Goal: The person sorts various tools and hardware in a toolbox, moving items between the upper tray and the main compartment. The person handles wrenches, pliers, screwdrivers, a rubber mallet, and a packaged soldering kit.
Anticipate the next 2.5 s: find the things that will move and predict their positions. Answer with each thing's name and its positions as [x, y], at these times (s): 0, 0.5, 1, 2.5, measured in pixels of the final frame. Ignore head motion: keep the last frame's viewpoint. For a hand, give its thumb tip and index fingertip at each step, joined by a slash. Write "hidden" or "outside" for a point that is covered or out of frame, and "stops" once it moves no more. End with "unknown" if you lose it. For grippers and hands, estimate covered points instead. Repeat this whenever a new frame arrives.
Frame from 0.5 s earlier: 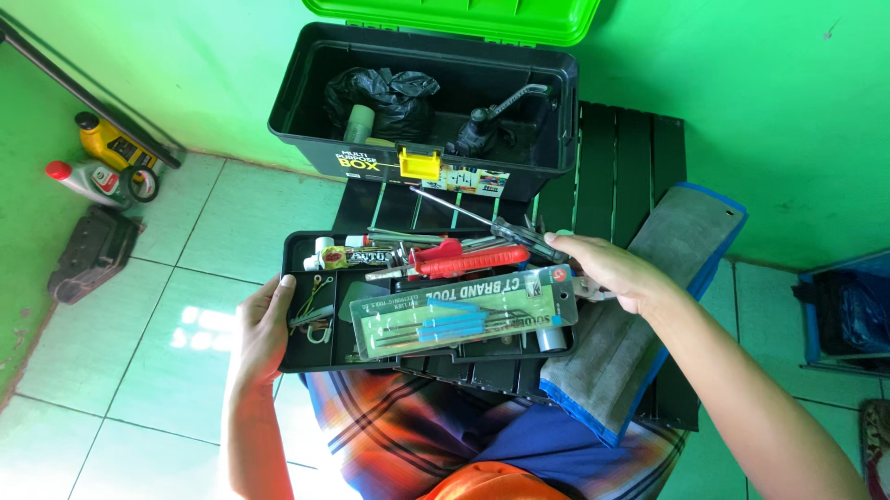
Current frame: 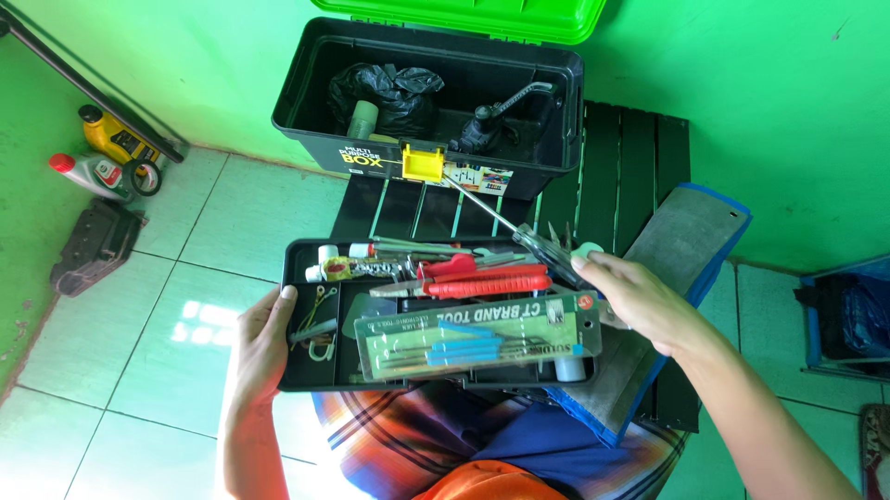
black tool tray with tools: [434, 315] [466, 327] [474, 309] [452, 135]
long screwdriver with dark handle: [520, 233] [567, 247] [604, 229] [546, 43]
left hand: [289, 290]/[313, 290] [306, 283]/[330, 286] [317, 237]/[341, 242] [283, 76]/[277, 76]
right hand: [582, 262]/[571, 265] [637, 290]/[617, 300] [678, 282]/[651, 291] [633, 68]/[607, 106]

